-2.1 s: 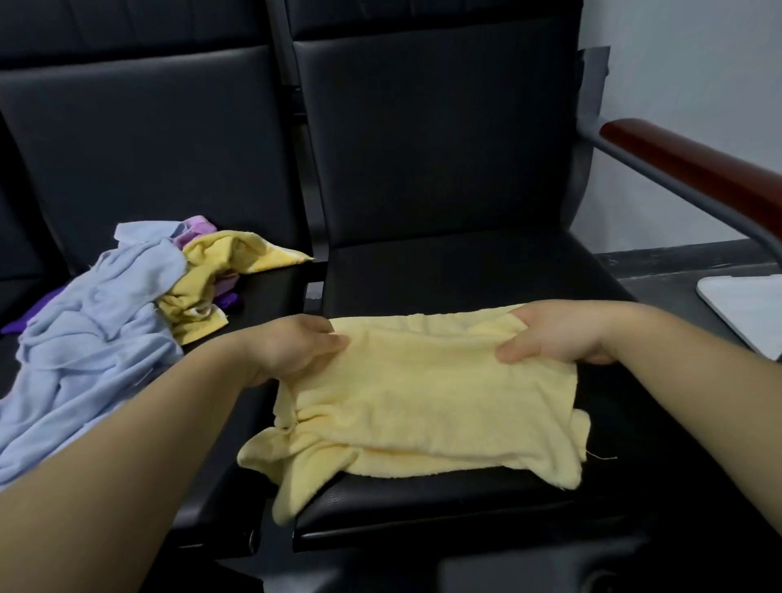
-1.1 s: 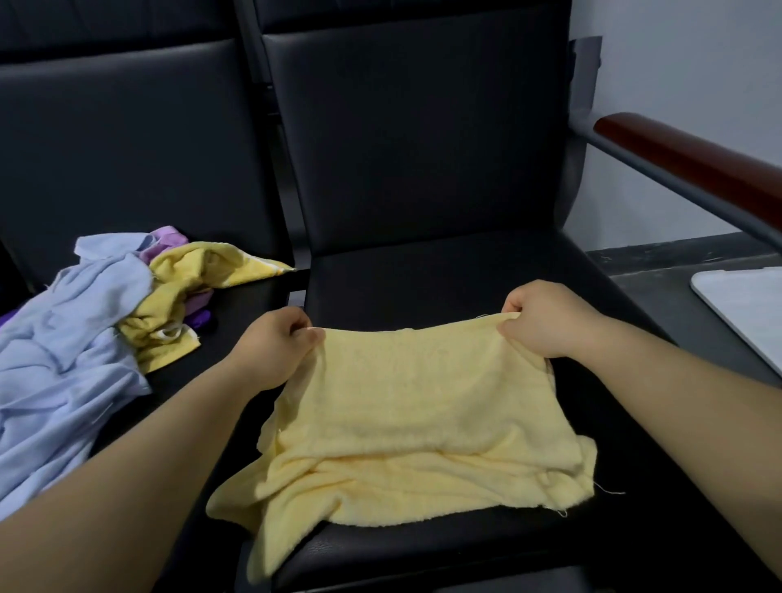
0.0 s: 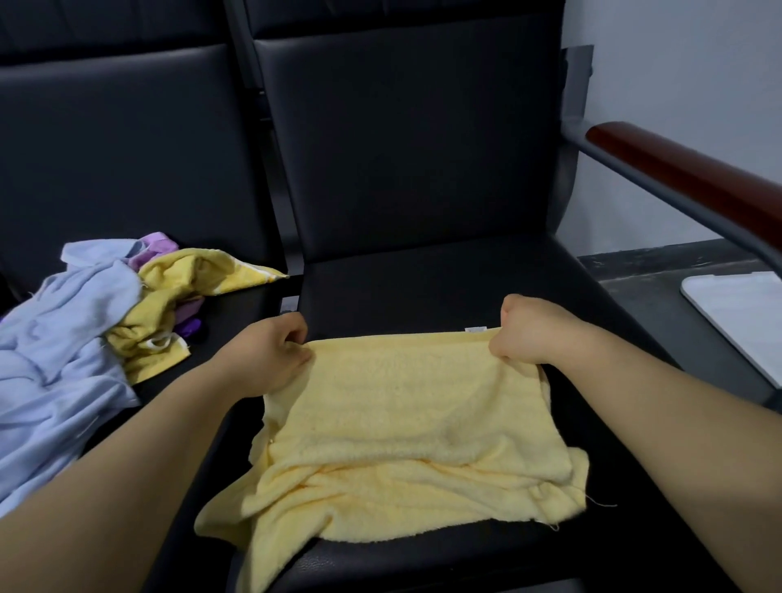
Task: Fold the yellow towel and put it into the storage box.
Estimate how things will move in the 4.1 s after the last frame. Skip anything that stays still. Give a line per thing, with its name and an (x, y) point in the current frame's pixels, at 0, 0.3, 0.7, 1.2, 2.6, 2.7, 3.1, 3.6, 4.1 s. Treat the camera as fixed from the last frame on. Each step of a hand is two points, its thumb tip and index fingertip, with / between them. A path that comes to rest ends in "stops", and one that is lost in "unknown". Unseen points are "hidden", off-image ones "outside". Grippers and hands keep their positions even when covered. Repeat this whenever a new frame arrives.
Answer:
pale yellow towel: (409, 438) (406, 435) (404, 424) (363, 235) (422, 406) stops
left hand: (306, 350)/(293, 349) (305, 360)/(296, 346) (271, 345)/(270, 350) (197, 184)/(206, 186) (283, 388)/(282, 397) (290, 364)/(285, 374) (292, 344)/(285, 350) (287, 334)/(279, 320) (325, 402)/(318, 385)
right hand: (507, 345)/(507, 327) (504, 345)/(505, 332) (517, 325)/(515, 324) (501, 132)/(506, 132) (543, 375)/(542, 369) (545, 360)/(551, 361) (537, 340)/(543, 335) (530, 330)/(532, 296) (517, 390)/(502, 363)

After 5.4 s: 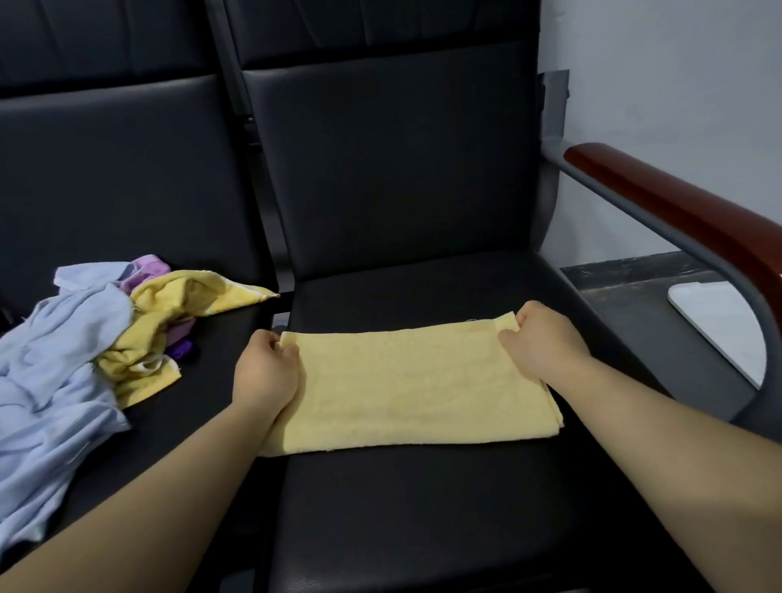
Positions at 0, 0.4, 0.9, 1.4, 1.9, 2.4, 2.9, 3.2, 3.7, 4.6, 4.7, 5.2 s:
pale yellow towel: (409, 386) (415, 386) (409, 389) (405, 378) (398, 384) (407, 406) (403, 403) (404, 405) (413, 359) outside outside outside
left hand: (288, 340)/(279, 339) (326, 352)/(304, 330) (402, 386)/(391, 369) (380, 498)/(417, 452) (346, 419)/(334, 419) (329, 357)/(335, 349) (346, 356)/(318, 361) (359, 390)/(338, 393) (353, 332)/(350, 317) outside outside outside
right hand: (510, 329)/(519, 330) (500, 337)/(515, 308) (494, 409)/(496, 420) (456, 438)/(441, 418) (460, 408)/(463, 404) (448, 349)/(449, 354) (440, 349)/(467, 364) (430, 379)/(453, 375) (452, 333)/(439, 311) outside outside outside

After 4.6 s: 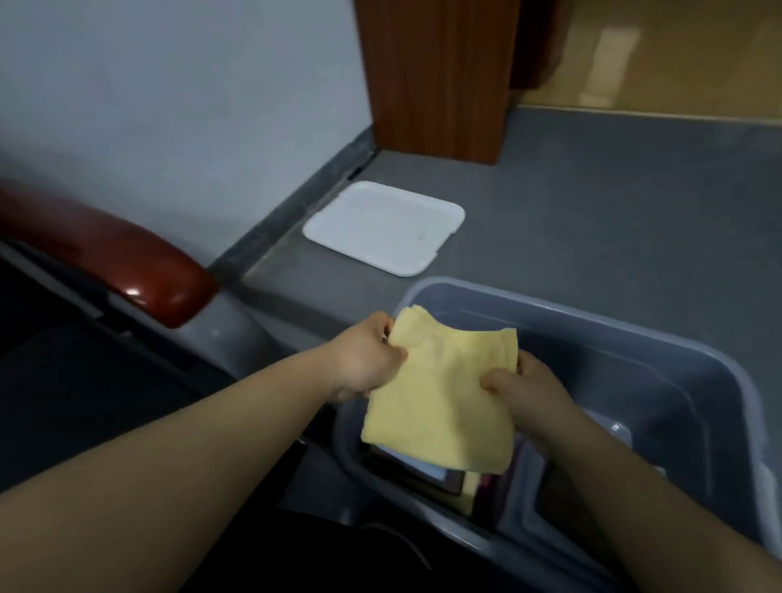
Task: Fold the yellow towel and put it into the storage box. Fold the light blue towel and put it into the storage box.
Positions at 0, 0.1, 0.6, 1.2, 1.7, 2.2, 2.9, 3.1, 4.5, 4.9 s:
pale yellow towel: (444, 391) (485, 412) (603, 513) hidden hidden hidden hidden hidden hidden hidden
left hand: (400, 347)/(397, 342) (440, 366)/(434, 362) (477, 406)/(472, 383) outside unknown
right hand: (482, 380)/(478, 362) (523, 396)/(523, 381) (594, 445)/(613, 424) outside unknown

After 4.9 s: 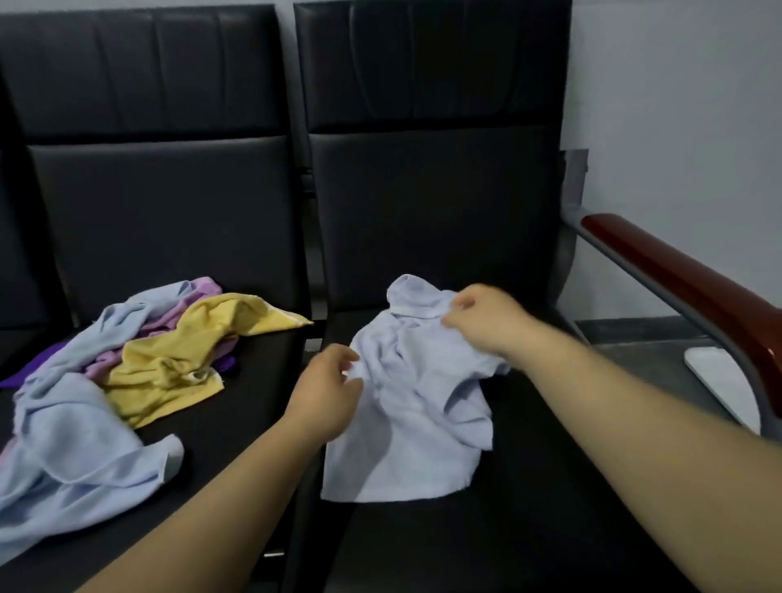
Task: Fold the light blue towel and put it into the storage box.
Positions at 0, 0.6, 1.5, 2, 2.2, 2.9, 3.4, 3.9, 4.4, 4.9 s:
light blue towel: (413, 391) (411, 363) (413, 384) (416, 390) (421, 393) (418, 380) (413, 375) (407, 368) stops
left hand: (358, 375)/(356, 356) (390, 446)/(388, 414) (354, 394)/(339, 378) (327, 379)/(337, 376) (359, 426)/(345, 415) (368, 413)/(351, 395) (376, 390)/(364, 381) (354, 359)/(361, 357) (349, 377)/(349, 379) (354, 389)/(359, 389)
right hand: (443, 316)/(450, 317) (453, 412)/(454, 380) (449, 374)/(441, 383) (428, 430)/(432, 411) (436, 410)/(464, 416) (444, 401)/(461, 407) (437, 408)/(462, 407) (430, 414)/(446, 411) (427, 405)/(447, 403) (436, 400)/(451, 399)

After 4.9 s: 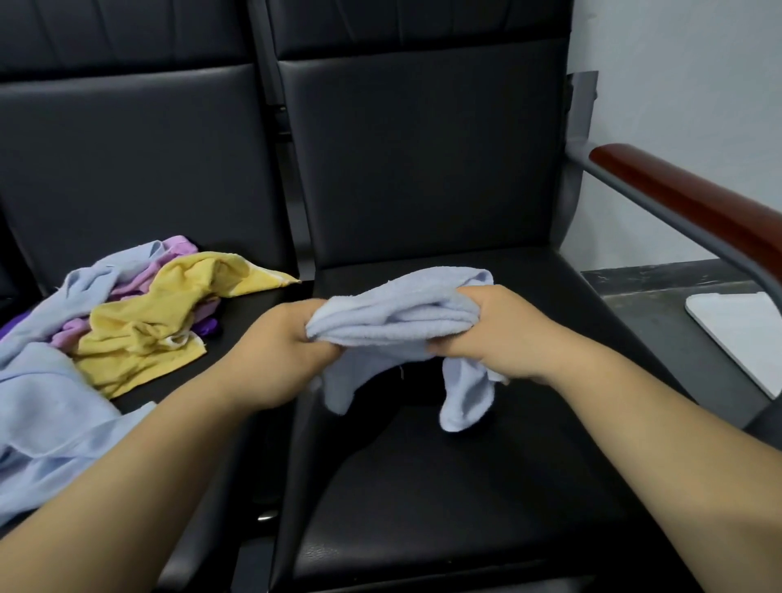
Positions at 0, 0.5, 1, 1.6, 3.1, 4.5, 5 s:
light blue towel: (398, 320) (398, 334) (398, 335) (395, 331) (402, 325) (425, 438) (422, 427)
left hand: (343, 342)/(349, 343) (345, 371)/(337, 363) (351, 382)/(347, 355) (340, 368)/(333, 348) (358, 344)/(350, 312) (353, 422)/(328, 441) (325, 344)/(305, 364)
right hand: (436, 352)/(452, 350) (446, 330)/(449, 337) (460, 323)/(464, 338) (440, 316)/(444, 331) (464, 336)/(470, 325) (481, 409)/(498, 434) (491, 345)/(494, 349)

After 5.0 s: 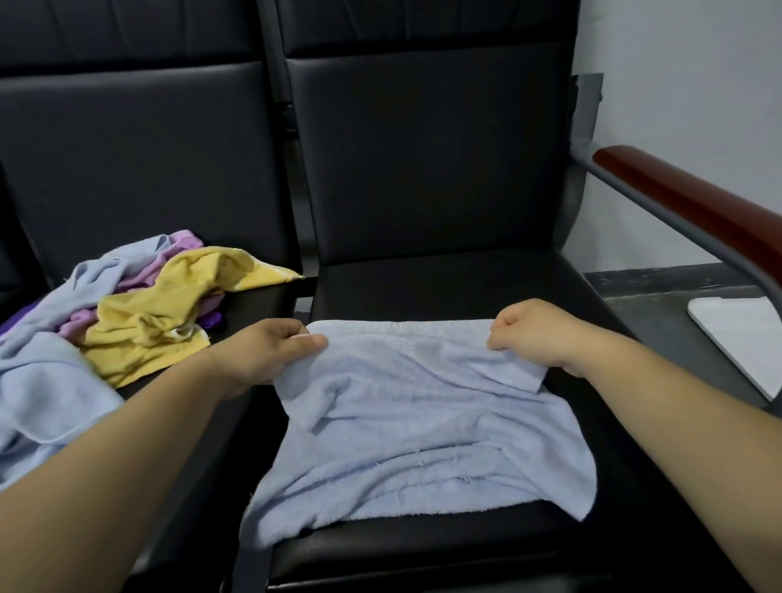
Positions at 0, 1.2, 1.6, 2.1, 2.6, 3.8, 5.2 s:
light blue towel: (422, 422) (420, 430) (415, 423) (411, 408) (415, 215) (414, 333) (405, 341)
left hand: (328, 338)/(307, 357) (311, 327)/(308, 325) (309, 323)/(298, 320) (277, 307)/(279, 310) (249, 206)/(261, 204) (305, 289)/(297, 281) (401, 407)/(426, 386)
right hand: (491, 342)/(494, 347) (493, 327)/(490, 317) (500, 334)/(504, 328) (500, 300)/(506, 286) (560, 197)/(556, 202) (507, 281)/(513, 265) (471, 378)/(447, 371)

